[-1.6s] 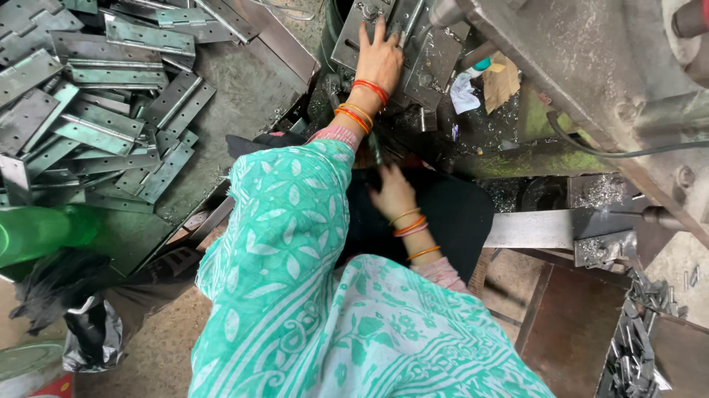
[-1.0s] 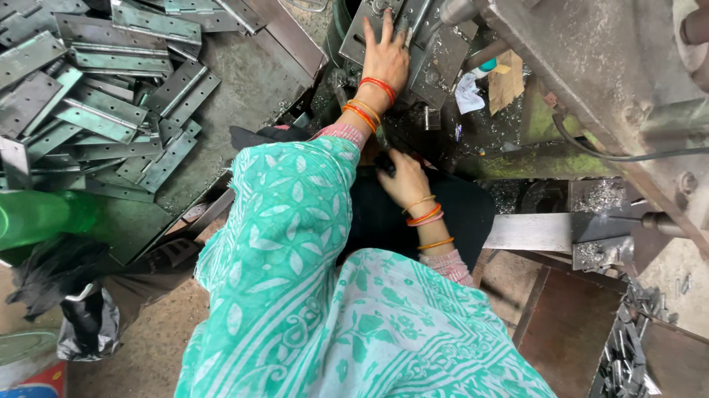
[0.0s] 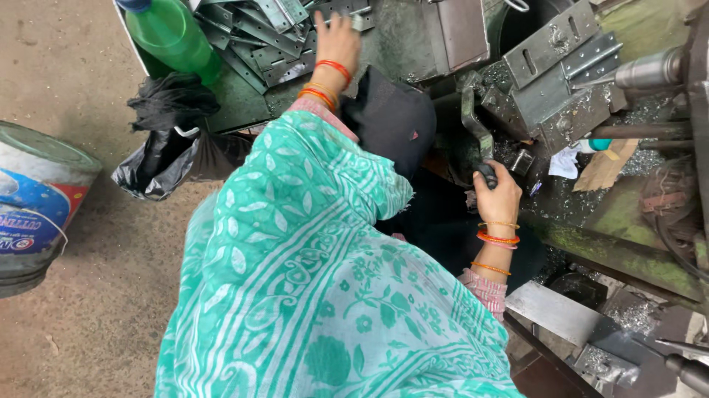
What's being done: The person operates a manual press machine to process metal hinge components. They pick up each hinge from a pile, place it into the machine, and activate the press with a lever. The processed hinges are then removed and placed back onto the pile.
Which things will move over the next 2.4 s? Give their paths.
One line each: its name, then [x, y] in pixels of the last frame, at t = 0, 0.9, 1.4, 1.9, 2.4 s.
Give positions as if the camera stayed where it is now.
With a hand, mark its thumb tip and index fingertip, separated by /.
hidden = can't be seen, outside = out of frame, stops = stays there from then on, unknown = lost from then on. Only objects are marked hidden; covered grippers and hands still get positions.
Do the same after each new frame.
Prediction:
metal crank lever with black knob: [486, 175] [466, 177] [457, 175] [445, 180] [454, 185]
steel hinge: [350, 13] [388, 38] [553, 90] [556, 91] [550, 93]
left hand: [356, 41]/[353, 29] [368, 38]/[363, 9] [485, 128]/[522, 111] [492, 118]/[532, 112] [514, 120]/[522, 95]
right hand: [475, 172]/[487, 161] [463, 175]/[473, 163] [457, 177]/[470, 164] [442, 185]/[464, 169] [449, 188]/[467, 175]

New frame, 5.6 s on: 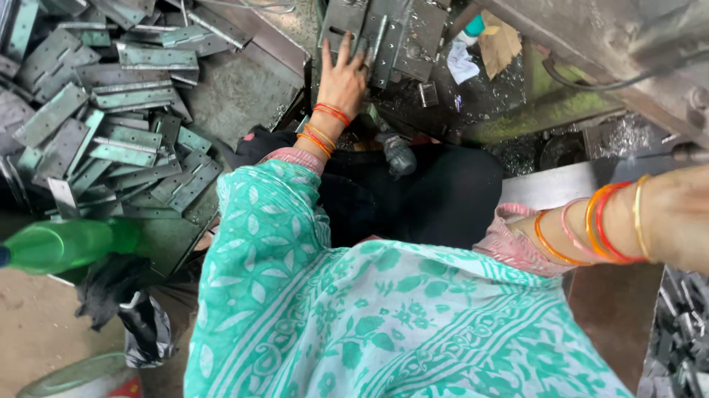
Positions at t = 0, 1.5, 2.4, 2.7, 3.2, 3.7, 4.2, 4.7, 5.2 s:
metal crank lever with black knob: [399, 156] [399, 156] [399, 156] [399, 156] [399, 156] [399, 156] [378, 151] [375, 161] [375, 163]
steel hinge: [380, 42] [421, 40] hidden hidden hidden hidden [376, 34] [377, 32] [383, 15]
left hand: [364, 79]/[368, 52] [378, 36]/[374, 17] unknown
right hand: [611, 175]/[688, 118] [434, 69]/[446, 50] [274, 332]/[232, 312] unknown

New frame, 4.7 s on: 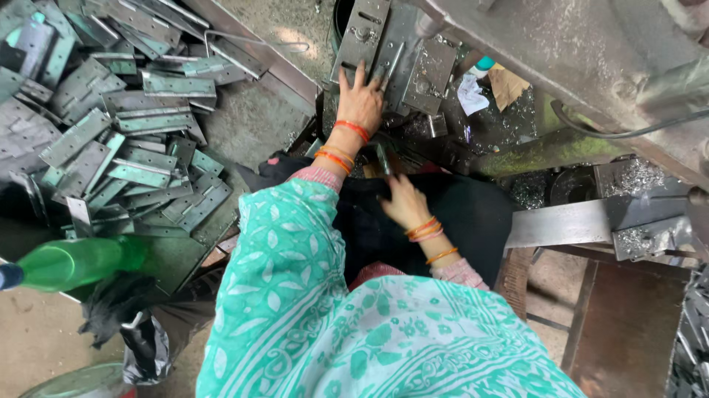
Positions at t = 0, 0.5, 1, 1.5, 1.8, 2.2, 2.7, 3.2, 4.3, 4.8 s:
metal crank lever with black knob: [385, 190] [385, 193] [384, 194] [393, 172] [383, 199] [397, 171] [397, 182] [408, 153] [400, 158] [395, 164]
steel hinge: [392, 69] [398, 52] [397, 52] [404, 43] [403, 42] [407, 36] [404, 25] stops
steel hinge: [197, 202] [197, 202] [197, 202] [197, 202] [197, 202] [197, 202] [197, 202] [197, 202] [251, 149] [247, 113]
left hand: [381, 102]/[382, 81] [385, 88]/[384, 74] [387, 89]/[384, 81] [395, 77]/[392, 71] [395, 81]/[393, 68] [402, 72]/[395, 59] [404, 69]/[398, 51] [229, 180]/[223, 169] [250, 153]/[201, 160] [250, 120]/[243, 94]
right hand: [382, 199]/[387, 174] [379, 202]/[383, 184] [379, 199]/[382, 178] [390, 184]/[397, 166] [377, 207]/[378, 187] [392, 184]/[398, 163] [392, 187]/[397, 167] [397, 158]/[400, 142] [391, 162]/[393, 146] [388, 168]/[391, 152]

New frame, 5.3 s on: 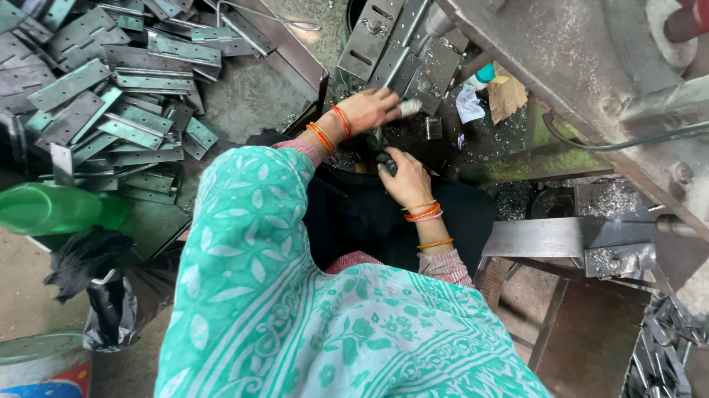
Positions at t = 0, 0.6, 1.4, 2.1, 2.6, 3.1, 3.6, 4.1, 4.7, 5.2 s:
metal crank lever with black knob: [387, 163] [387, 164] [388, 170] [389, 170] [387, 175] [372, 193] [385, 168] [387, 167] [387, 167] [399, 187]
steel hinge: [395, 69] [401, 67] [406, 52] [415, 43] [413, 47] [419, 54] [399, 67] [403, 61] [404, 73] [433, 86]
left hand: [388, 117]/[401, 108] [377, 103]/[380, 91] [396, 89]/[388, 80] [400, 65]/[404, 53] [402, 77]/[400, 60] [412, 61]/[406, 52] [382, 106]/[377, 101] [388, 95]/[389, 81] [393, 102]/[394, 86] [408, 68]/[410, 57]
right hand: [380, 166]/[386, 150] [376, 173]/[393, 139] [382, 181]/[392, 157] [382, 180]/[389, 160] [380, 183]/[389, 162] [363, 199]/[368, 177] [378, 177]/[386, 157] [379, 174]/[386, 155] [380, 173]/[386, 155] [445, 107]/[455, 101]

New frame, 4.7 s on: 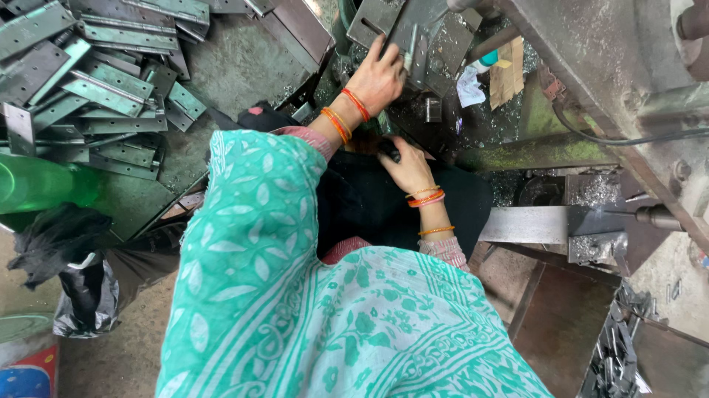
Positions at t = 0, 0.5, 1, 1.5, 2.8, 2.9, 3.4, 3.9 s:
metal crank lever with black knob: [389, 148] [400, 170] [400, 170] [370, 172] [384, 156] [371, 174] [392, 145] [378, 167]
steel hinge: [413, 49] [442, 65] [406, 43] [411, 39] [422, 21] [422, 26] [423, 19] [427, 3]
left hand: [398, 80]/[400, 62] [419, 44]/[421, 32] [392, 84]/[392, 54] [387, 79]/[391, 59] [408, 42]/[409, 35] [408, 46]/[407, 40] [414, 50]/[404, 34] [410, 38]/[408, 17]
right hand: [380, 154]/[387, 136] [453, 89]/[463, 83] [399, 98]/[404, 78] [362, 176]/[371, 156] [375, 166]/[385, 144] [363, 178]/[372, 157] [384, 153]/[392, 135] [371, 169]/[379, 146]

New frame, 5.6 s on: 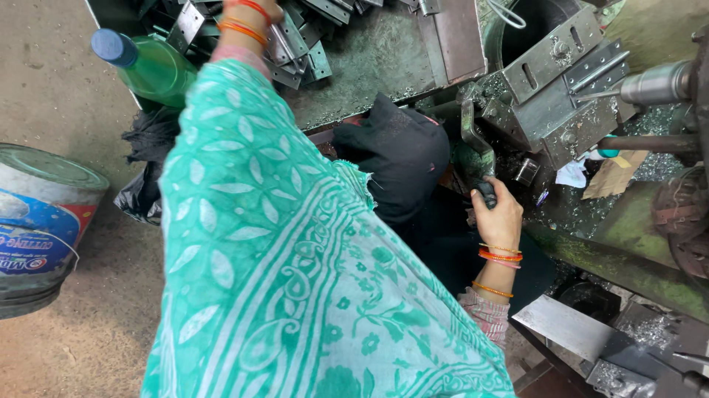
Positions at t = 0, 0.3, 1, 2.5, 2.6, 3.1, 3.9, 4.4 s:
metal crank lever with black knob: [485, 192] [485, 191] [483, 193] [458, 190] [460, 190] [435, 204] [445, 204] [435, 207]
steel hinge: hidden [362, 17] [395, 51] [516, 113] [520, 113] [543, 103] [556, 92] [570, 88]
right hand: [475, 190]/[488, 178] [475, 191]/[488, 177] [473, 192]/[486, 178] [447, 195]/[466, 178] [447, 196]/[467, 178] [423, 208]/[437, 192] [436, 205]/[456, 190] [423, 209]/[440, 192]

